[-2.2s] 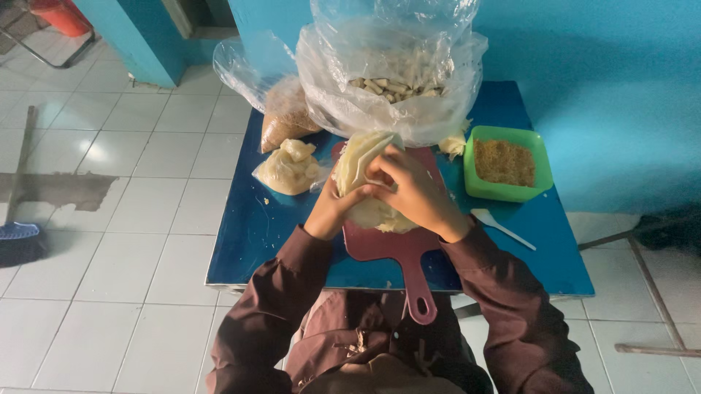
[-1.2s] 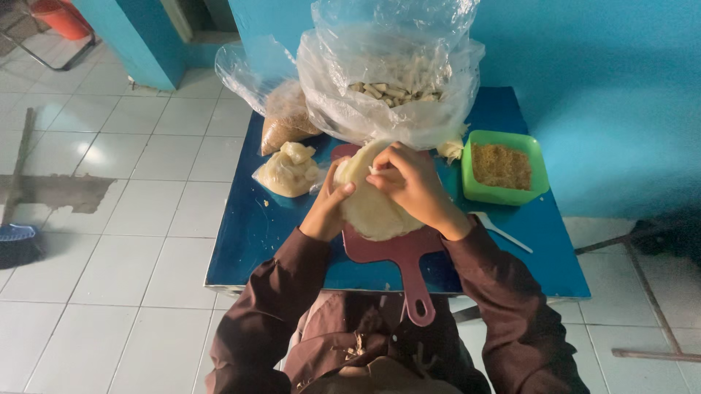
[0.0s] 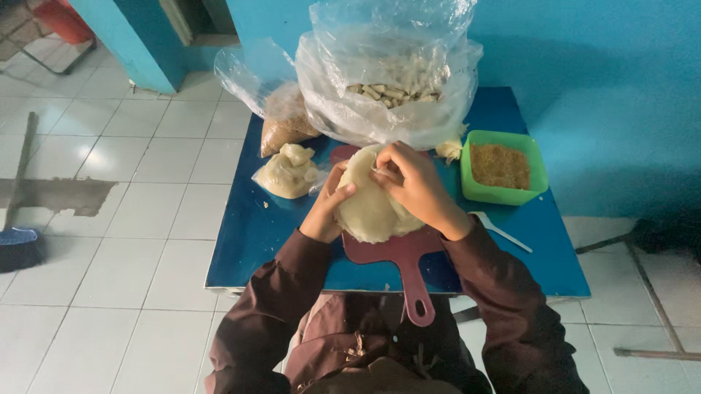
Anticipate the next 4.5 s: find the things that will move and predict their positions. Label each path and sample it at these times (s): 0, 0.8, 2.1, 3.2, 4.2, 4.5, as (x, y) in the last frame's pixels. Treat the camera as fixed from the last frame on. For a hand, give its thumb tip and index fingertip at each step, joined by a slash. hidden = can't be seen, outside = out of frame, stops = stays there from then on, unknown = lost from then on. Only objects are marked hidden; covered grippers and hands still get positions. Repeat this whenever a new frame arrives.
stack of pale round pastry wrappers: (366, 195) (334, 165) (334, 166) (348, 188) (376, 226) (376, 228)
thin pale pastry wrapper: (383, 188) (414, 146) (420, 145) (429, 156) (452, 190) (440, 217)
left hand: (351, 188)/(358, 166) (307, 165)/(322, 146) (308, 163)/(321, 147) (287, 195)/(320, 167) (363, 243)/(370, 204) (353, 238)/(372, 216)
right hand: (371, 176)/(383, 168) (455, 118)/(461, 111) (477, 110)/(479, 97) (463, 158)/(458, 138) (466, 156)/(460, 139) (455, 211)/(445, 197)

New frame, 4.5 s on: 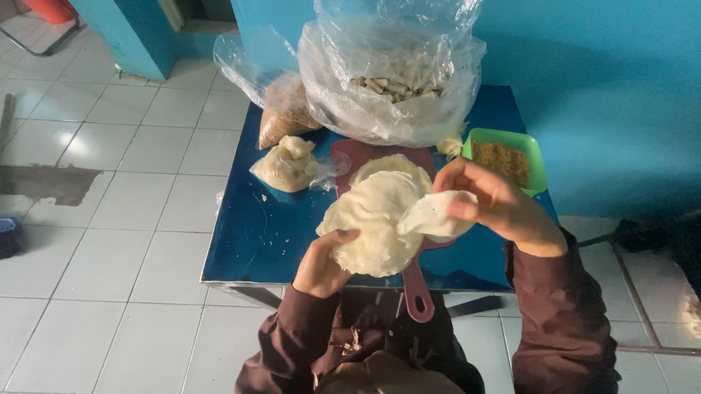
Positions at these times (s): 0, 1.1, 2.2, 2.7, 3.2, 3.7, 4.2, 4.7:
stack of pale round pastry wrappers: (372, 224) (369, 221) (360, 211) (366, 220) (357, 232) (348, 231) (299, 220) (306, 205)
thin pale pastry wrapper: (438, 214) (412, 238) (428, 230) (414, 249) (410, 251) (476, 197) (444, 144) (391, 194)
left hand: (350, 233)/(369, 212) (360, 256)/(379, 214) (355, 253)/(366, 212) (365, 251)/(369, 217) (374, 251)/(375, 228) (345, 252)/(345, 230) (299, 241)/(296, 216) (306, 223)/(303, 202)
right hand: (454, 209)/(443, 194) (413, 219)/(410, 210) (444, 201)/(453, 190) (423, 222)/(425, 212) (417, 225)/(418, 213) (499, 161)/(504, 153) (453, 145)/(451, 105) (411, 205)/(407, 191)

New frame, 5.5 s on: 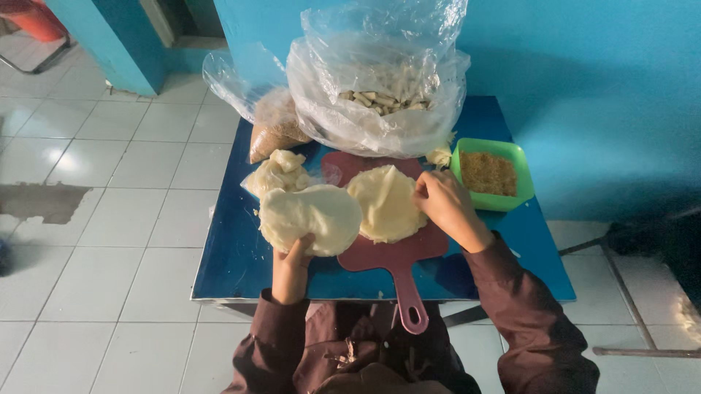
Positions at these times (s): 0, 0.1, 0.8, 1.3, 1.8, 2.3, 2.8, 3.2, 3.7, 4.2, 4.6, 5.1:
stack of pale round pastry wrappers: (310, 219) (308, 218) (301, 217) (331, 220) (325, 222) (335, 231) (327, 247) (304, 240) (304, 240) (304, 240) (310, 239) (310, 240)
thin pale pastry wrapper: hidden hidden hidden hidden hidden (345, 203) (394, 174) (373, 179) (383, 199) stops
left hand: (309, 237)/(302, 213) (308, 237)/(300, 212) (300, 239)/(291, 215) (317, 245)/(323, 219) (325, 244)/(328, 224) (335, 244)/(332, 230) (303, 248)/(308, 225) (283, 249)/(283, 217) (280, 248)/(283, 222) (282, 248)/(282, 218) (290, 248)/(292, 218) (290, 248)/(289, 219)
right hand: (416, 194)/(423, 189) (415, 192)/(423, 186) (390, 189)/(383, 179) (361, 177)/(352, 169) (352, 242)/(353, 232) (362, 190)/(361, 184) (428, 131)/(422, 132) (409, 142)/(406, 145) (406, 184)/(402, 176) (407, 190)/(411, 176) (395, 213)/(393, 207) (391, 212)/(390, 200)

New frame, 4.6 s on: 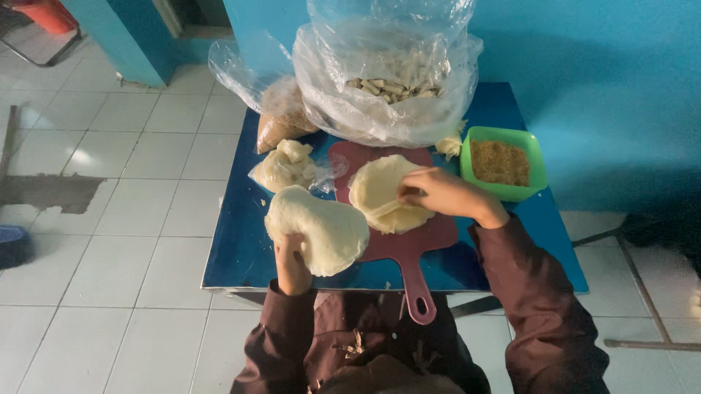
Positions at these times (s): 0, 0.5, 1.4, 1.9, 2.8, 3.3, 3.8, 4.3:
stack of pale round pastry wrappers: (318, 230) (318, 230) (318, 230) (323, 230) (324, 230) (322, 230) (335, 224) (347, 209)
thin pale pastry wrapper: (388, 189) (387, 191) (389, 192) (392, 194) (392, 194) (392, 194) (386, 162) (386, 162)
left hand: (299, 238)/(300, 208) (298, 238)/(298, 209) (299, 238)/(299, 209) (304, 236)/(307, 211) (305, 237)/(309, 213) (303, 238)/(306, 216) (316, 235)/(321, 222) (342, 234)/(346, 213)
right hand: (404, 204)/(401, 198) (399, 203)/(399, 190) (406, 206)/(403, 202) (379, 166)/(377, 160) (381, 165)/(385, 164) (387, 161)/(381, 155) (420, 170)/(408, 163) (378, 226)/(370, 217)

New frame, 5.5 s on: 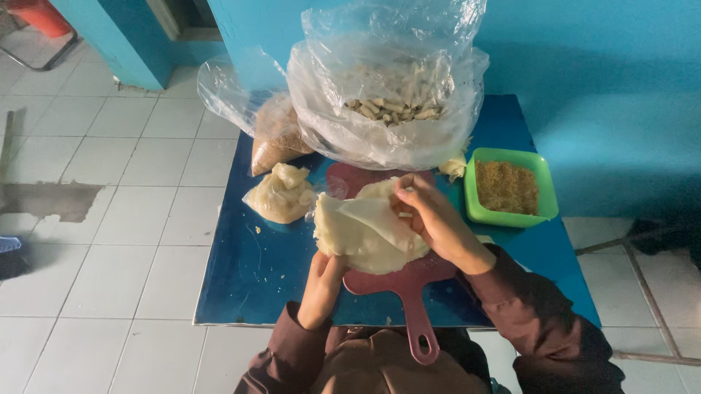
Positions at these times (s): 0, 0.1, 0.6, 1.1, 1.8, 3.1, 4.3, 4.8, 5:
stack of pale round pastry wrappers: (359, 238) (360, 237) (358, 238) (357, 243) (340, 249) (309, 238) (344, 226) (345, 228) (345, 232)
thin pale pastry wrapper: (375, 217) (371, 214) (368, 215) (364, 225) (404, 208) (395, 220) (399, 206) stops
left hand: (341, 252)/(355, 239) (344, 256)/(356, 238) (356, 250)/(349, 226) (359, 256)/(357, 236) (312, 260)/(319, 234) (279, 251)/(291, 228) (346, 264)/(362, 247) (347, 263)/(352, 240) (340, 248)/(335, 226)
right hand: (401, 194)/(396, 196) (388, 209)/(385, 205) (384, 210)/(387, 200) (359, 225)/(361, 210) (423, 161)/(418, 165) (414, 198)/(414, 184) (362, 262)/(367, 250) (367, 245)/(368, 238) (369, 244)/(374, 239)

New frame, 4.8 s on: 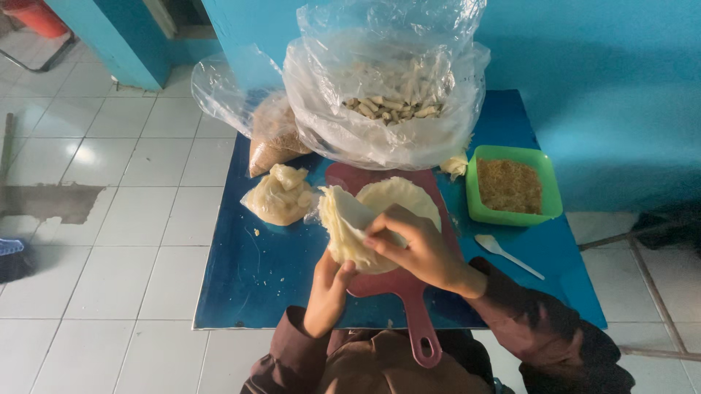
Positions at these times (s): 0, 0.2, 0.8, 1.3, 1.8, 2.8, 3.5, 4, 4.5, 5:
stack of pale round pastry wrappers: (346, 228) (345, 231) (338, 242) (286, 258) (293, 258) (334, 251) (344, 221) (344, 221) (351, 234) (351, 234)
thin pale pastry wrapper: (359, 228) (358, 227) (395, 206) (436, 182) (394, 218) (395, 225) (402, 201) stops
thin pale pastry wrapper: hidden hidden hidden hidden hidden hidden hidden (357, 226) (371, 220) (370, 237)
left hand: (348, 263)/(353, 239) (341, 248)/(336, 225) (317, 255)/(314, 234) (260, 255)/(270, 220) (263, 256)/(279, 220) (308, 263)/(310, 249) (343, 252)/(339, 224) (361, 255)/(347, 228) (339, 248)/(331, 219) (341, 250)/(337, 222)
right hand: (368, 245)/(369, 238) (370, 244)/(375, 238) (438, 164)/(428, 165) (449, 156)/(442, 148) (420, 201)/(409, 178) (368, 198)/(371, 195) (353, 268)/(361, 243) (365, 247)/(364, 241) (388, 203)/(384, 206) (376, 225)/(363, 212)

